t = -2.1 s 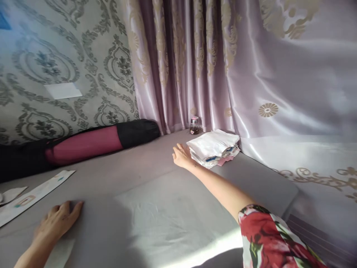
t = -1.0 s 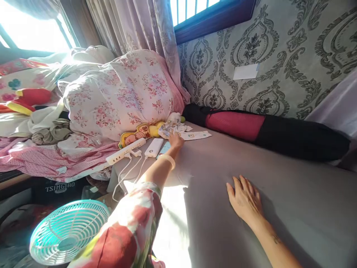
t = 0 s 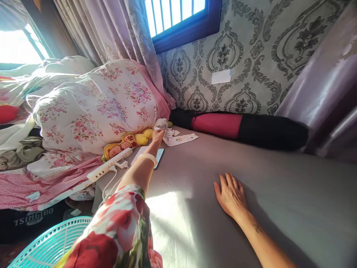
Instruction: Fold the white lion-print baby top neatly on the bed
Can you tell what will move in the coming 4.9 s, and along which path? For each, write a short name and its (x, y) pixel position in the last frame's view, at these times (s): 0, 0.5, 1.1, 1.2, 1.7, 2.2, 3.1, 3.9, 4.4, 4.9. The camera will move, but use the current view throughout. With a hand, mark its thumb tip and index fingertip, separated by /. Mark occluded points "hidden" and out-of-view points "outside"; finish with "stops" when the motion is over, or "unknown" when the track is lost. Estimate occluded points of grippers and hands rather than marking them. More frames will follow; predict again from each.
white lion-print baby top: (173, 137) (184, 134) (208, 151) (209, 153) (254, 169) (261, 203) (260, 188) (259, 185) (252, 184) (245, 163)
left hand: (167, 130)/(168, 131) (195, 131)/(200, 126) (243, 155)/(258, 147) (242, 157)/(258, 146) (249, 161)/(256, 157) (259, 181)/(261, 187) (243, 175)/(240, 171) (242, 158)/(241, 157) (232, 161)/(230, 161) (209, 143)/(210, 144)
right hand: (217, 183)/(221, 176) (220, 184)/(221, 177) (246, 170)/(242, 164) (260, 167)/(252, 165) (314, 164)/(304, 167) (282, 185)/(275, 181) (294, 176)/(294, 176) (304, 174)/(297, 172) (300, 191)/(300, 195) (334, 197)/(316, 187)

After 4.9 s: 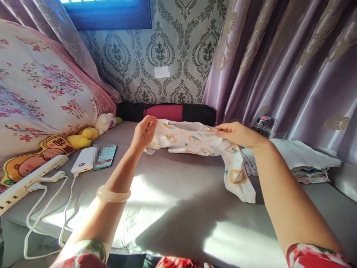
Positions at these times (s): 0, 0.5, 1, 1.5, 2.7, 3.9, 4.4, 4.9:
white lion-print baby top: (191, 141) (184, 151) (185, 124) (184, 129) (184, 166) (183, 164) (181, 162) (183, 158)
left hand: (157, 122)/(159, 124) (154, 109)/(153, 111) (161, 103)/(160, 105) (158, 101)/(160, 103) (168, 135)/(167, 137) (176, 135)/(174, 136) (175, 136)/(175, 137) (200, 144)/(201, 147)
right hand: (213, 133)/(211, 134) (218, 111)/(220, 114) (215, 102)/(216, 106) (216, 105)/(214, 106) (202, 139)/(202, 139) (195, 137)/(194, 138) (195, 139)/(194, 137) (199, 152)/(199, 155)

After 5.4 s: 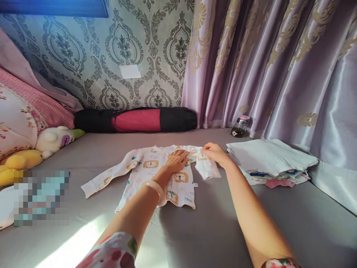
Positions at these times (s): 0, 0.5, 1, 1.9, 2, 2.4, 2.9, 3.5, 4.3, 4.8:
left hand: (187, 159)/(189, 153) (190, 155)/(191, 152) (190, 154)/(191, 151) (194, 158)/(194, 153) (196, 159)/(195, 152) (186, 153)/(190, 150) (185, 155)/(190, 148) (192, 156)/(193, 152) (193, 159)/(192, 154) (201, 216)/(193, 202)
right hand: (199, 151)/(203, 151) (212, 171)/(214, 164) (213, 171)/(213, 167) (228, 149)/(224, 140) (227, 150)/(225, 140) (197, 160)/(193, 159) (193, 162)/(191, 163) (195, 157)/(194, 160) (207, 157)/(207, 153) (192, 164)/(188, 164)

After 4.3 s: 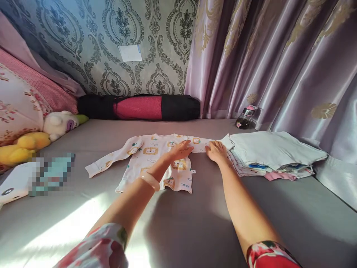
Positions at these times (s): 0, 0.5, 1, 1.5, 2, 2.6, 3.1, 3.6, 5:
left hand: (192, 148)/(192, 142) (195, 200)/(189, 187) (192, 186)/(187, 191) (200, 187)/(197, 191) (144, 149)/(148, 151) (94, 159)/(87, 161) (92, 162)/(87, 162) (93, 143)/(94, 148) (129, 163)/(123, 167)
right hand: (207, 146)/(208, 142) (191, 152)/(187, 152) (192, 148)/(188, 149) (194, 146)/(189, 146) (168, 163)/(167, 154) (157, 152)/(159, 149) (143, 143)/(145, 141) (101, 160)/(105, 153) unknown

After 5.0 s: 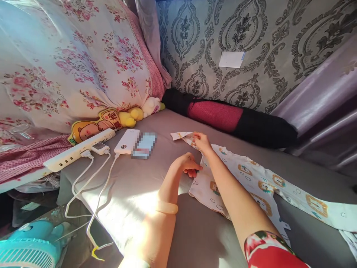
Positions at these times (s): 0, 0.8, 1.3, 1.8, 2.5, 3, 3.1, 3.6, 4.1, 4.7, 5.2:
white lion-print baby top: (237, 186) (234, 185) (236, 187) (236, 187) (235, 187) (232, 185) (231, 185) (230, 184) (227, 183) (230, 185) (228, 186)
left hand: (202, 171)/(198, 173) (206, 171)/(201, 171) (210, 189)/(206, 180) (207, 191)/(197, 184) (210, 165)/(205, 168) (242, 182)/(239, 183) (242, 181)/(239, 182) (243, 183)/(239, 183) (265, 181)/(266, 182) (282, 197)/(272, 177) (281, 201)/(274, 181)

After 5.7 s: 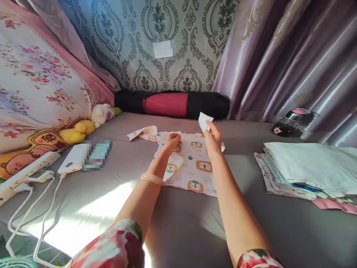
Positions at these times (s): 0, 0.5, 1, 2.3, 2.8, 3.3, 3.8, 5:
left hand: (181, 135)/(182, 137) (173, 132)/(175, 131) unknown
right hand: (206, 132)/(205, 121) (183, 153)/(178, 140) (209, 134)/(205, 130) (200, 143)/(198, 140) (208, 135)/(209, 138) (214, 139)/(214, 137) (195, 141)/(202, 136) (217, 155)/(213, 150)

